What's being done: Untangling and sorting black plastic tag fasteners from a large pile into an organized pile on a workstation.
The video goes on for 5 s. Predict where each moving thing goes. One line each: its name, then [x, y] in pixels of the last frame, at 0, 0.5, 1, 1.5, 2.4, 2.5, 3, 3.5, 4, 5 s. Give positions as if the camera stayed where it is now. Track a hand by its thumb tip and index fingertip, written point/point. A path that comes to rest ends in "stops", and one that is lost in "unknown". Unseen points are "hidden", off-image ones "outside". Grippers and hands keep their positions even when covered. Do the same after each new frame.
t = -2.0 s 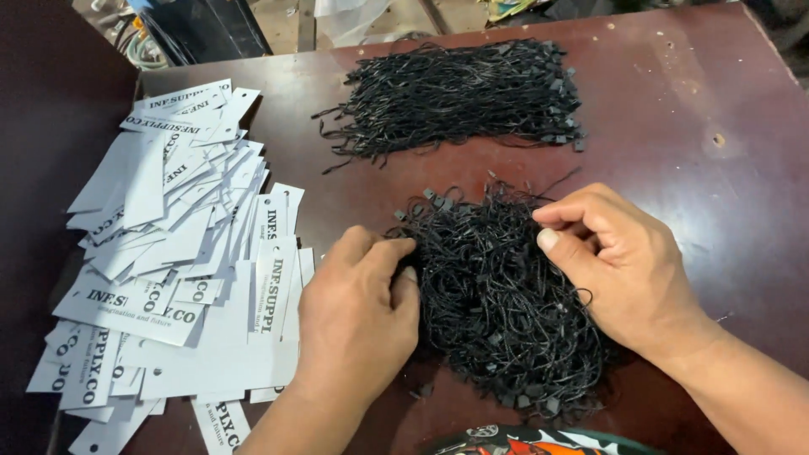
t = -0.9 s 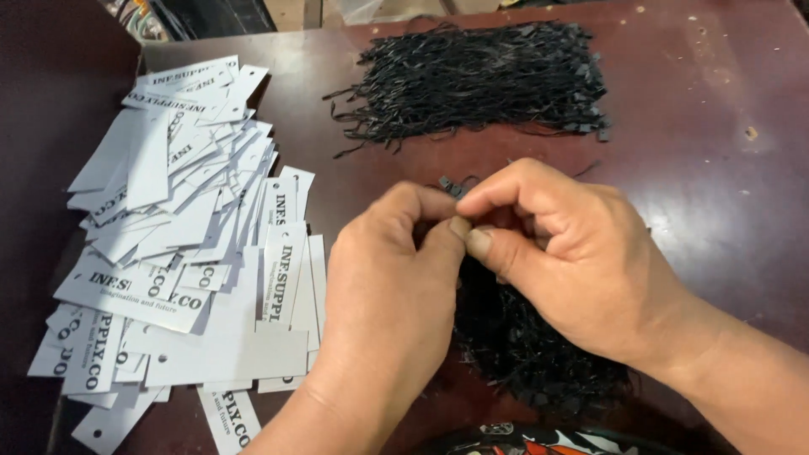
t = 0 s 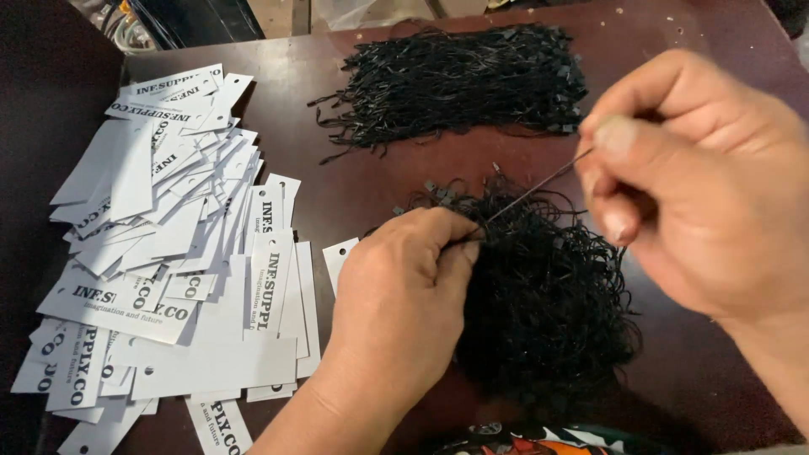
black string tag fastener: [533, 190] [590, 156] [545, 209] [544, 178] [487, 194] [481, 192] [466, 148] [476, 84] [478, 95] hidden
left hand: [465, 247]/[478, 243] [490, 242]/[506, 249] [549, 252]/[547, 198] [435, 236]/[440, 244] [392, 196]/[388, 220] [373, 182]/[366, 214] [326, 148]/[301, 200] [365, 104]/[353, 121] [374, 107]/[374, 118] [396, 225]/[394, 238]
right hand: [595, 136]/[601, 132] [697, 97]/[705, 89] [577, 198]/[553, 182] [648, 154]/[645, 121] [600, 195]/[595, 180] [598, 200]/[594, 185] [613, 140]/[605, 131] [601, 69]/[593, 56] [589, 82]/[578, 74] [509, 208]/[495, 201]

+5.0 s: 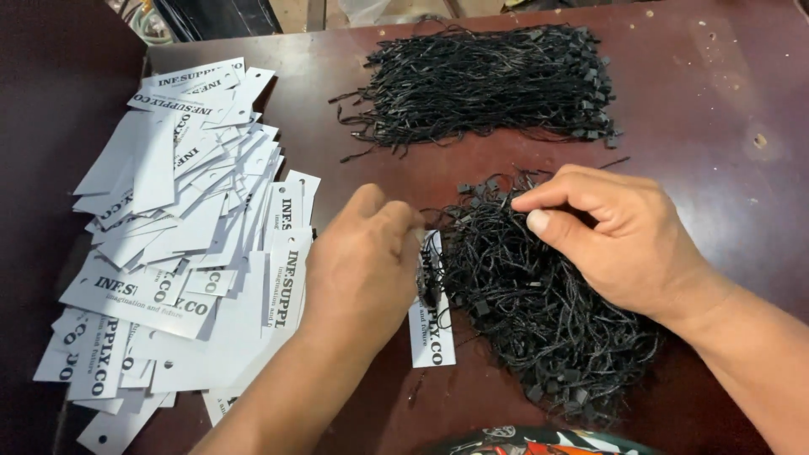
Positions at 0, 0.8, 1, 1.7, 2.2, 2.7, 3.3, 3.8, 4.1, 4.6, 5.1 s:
black string tag fastener: hidden [468, 276] [463, 236] [532, 234] [562, 188] [555, 204] [509, 110] [501, 94] [499, 97] [500, 90] hidden
left hand: [415, 228]/[413, 240] [472, 284]/[462, 288] [464, 241]/[457, 249] [509, 252]/[507, 268] [580, 239]/[545, 143] [491, 250]/[492, 281] [380, 122]/[377, 152] [383, 108]/[384, 121] [386, 111]/[388, 121] [381, 100]/[380, 93] [415, 274]/[419, 255]
right hand: [533, 215]/[518, 207] [536, 217]/[525, 204] [537, 222]/[528, 203] [542, 246]/[536, 232] [582, 169]/[565, 151] [615, 154]/[617, 144] [646, 91]/[654, 83] [618, 79]/[620, 73] [610, 88]/[609, 81] [626, 86]/[610, 73] [649, 111]/[635, 91]

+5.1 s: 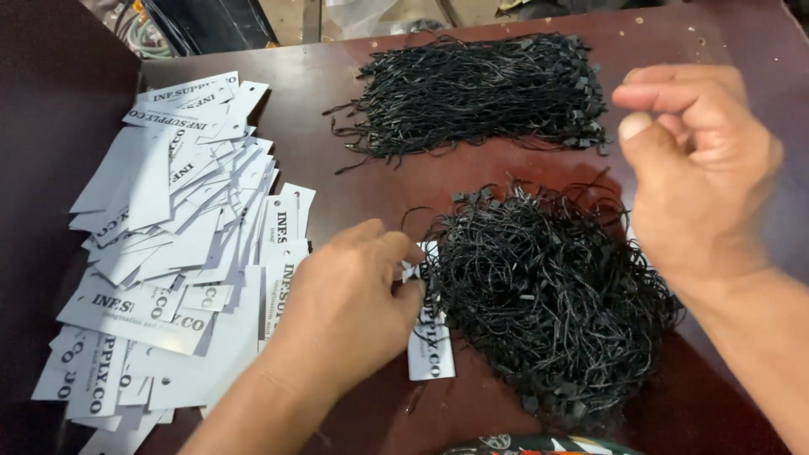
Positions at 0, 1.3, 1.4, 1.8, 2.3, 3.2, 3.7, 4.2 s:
black string tag fastener: hidden [588, 169] [587, 182] [602, 157] [622, 179] [529, 94] [505, 83] [496, 89]
left hand: [409, 285]/[413, 264] [509, 252]/[490, 288] [487, 276]/[487, 289] [537, 252]/[556, 272] [590, 313]/[595, 331] [413, 132]/[419, 162] [385, 93]/[390, 103] [388, 103]/[392, 108]
right hand: [636, 120]/[622, 101] [666, 78]/[657, 92] [683, 83]/[673, 88] [652, 86]/[642, 93] [680, 54]/[668, 69] [655, 53]/[651, 55] [621, 68]/[621, 68] [602, 79]/[601, 81]

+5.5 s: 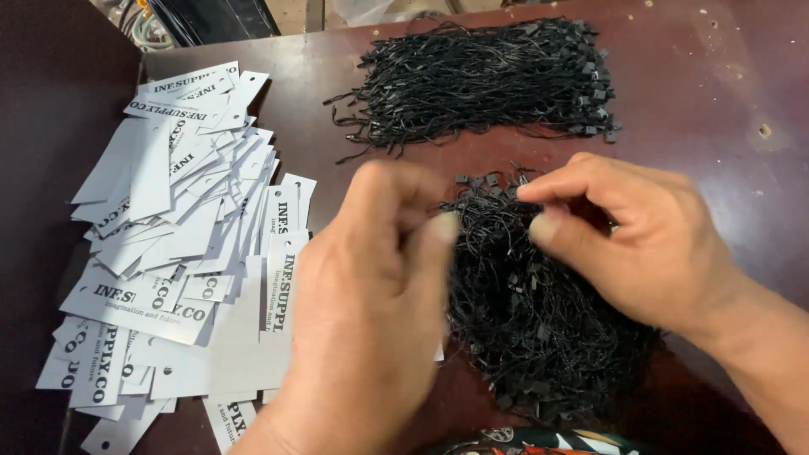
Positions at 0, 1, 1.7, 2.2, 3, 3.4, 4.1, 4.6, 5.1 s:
black string tag fastener: [455, 210] [559, 164] [503, 72] hidden hidden hidden hidden hidden hidden
black string tag fastener: hidden hidden hidden hidden hidden [513, 214] [553, 163] [560, 206] [566, 206]
left hand: [447, 220]/[430, 212] [451, 236]/[456, 254] [386, 83]/[384, 97] [369, 110]/[371, 89] [405, 238]/[397, 224] [502, 210]/[484, 191] [537, 203]/[542, 210] [552, 215]/[531, 164] [534, 235]/[466, 117]
right hand: [527, 232]/[519, 201] [670, 90]/[654, 83] [611, 50]/[624, 58] [631, 60]/[627, 42] [526, 218]/[516, 198] [518, 222]/[525, 250] [568, 126]/[576, 117] [564, 176]/[562, 147] [564, 184]/[573, 182]

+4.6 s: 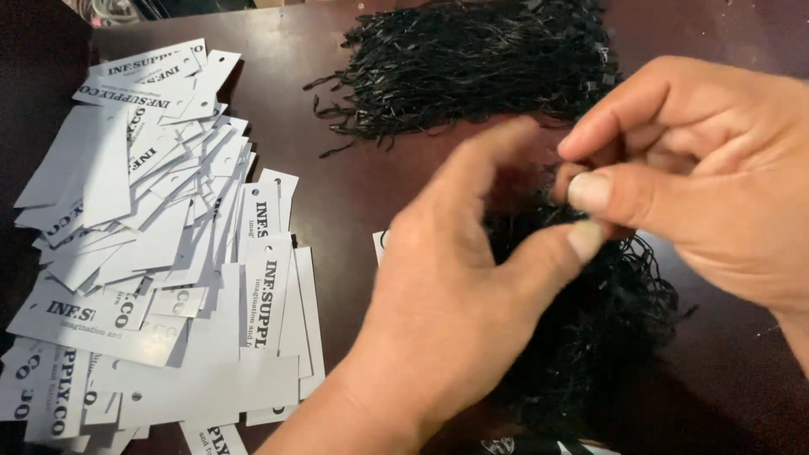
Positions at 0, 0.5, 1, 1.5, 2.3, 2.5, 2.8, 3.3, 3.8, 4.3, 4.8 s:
black string tag fastener: [571, 209] [582, 211] [529, 208] [658, 202] [747, 191] [692, 208] [598, 187] [549, 255] [461, 193] [465, 133] [492, 48]
left hand: [570, 225]/[544, 164] [550, 249]/[474, 112] [512, 220]/[510, 254] [584, 275]/[574, 297] [558, 295]/[564, 305] [606, 326]/[573, 232] [566, 267]/[593, 286] [531, 336]/[566, 337] [324, 196]/[350, 222] [304, 103]/[303, 145] [365, 63]/[372, 72]
right hand: [577, 176]/[575, 143] [581, 187]/[590, 184] [591, 176]/[546, 136] [801, 128]/[750, 182] outside outside/[786, 134] [638, 130]/[614, 111] [580, 170]/[568, 180] [592, 170]/[578, 161] [604, 148]/[609, 149] [616, 26]/[618, 18]

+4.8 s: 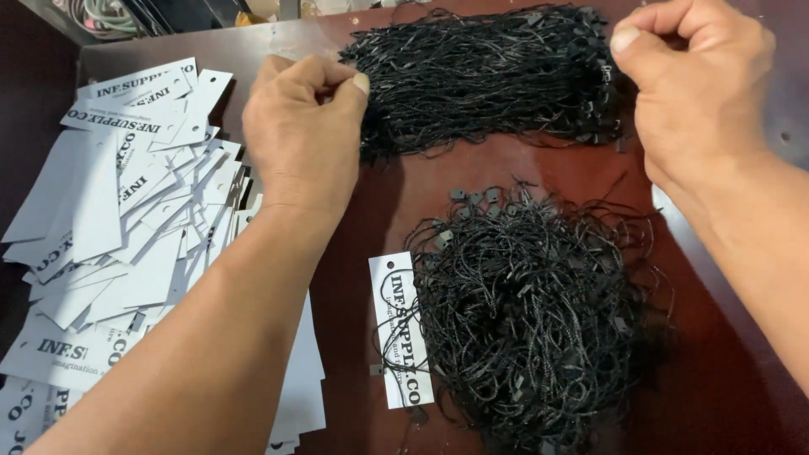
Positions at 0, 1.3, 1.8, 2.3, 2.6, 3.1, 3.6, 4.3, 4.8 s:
left hand: [358, 81]/[365, 90] [424, 285]/[421, 239] [425, 267]/[424, 251] [545, 302]/[519, 259] stops
right hand: [619, 38]/[621, 30] [543, 249]/[520, 230] [579, 230]/[575, 216] [579, 254]/[584, 247] [590, 238]/[591, 250] [574, 286]/[593, 261] [619, 293]/[603, 278] [624, 263]/[610, 260] [620, 251]/[607, 242]

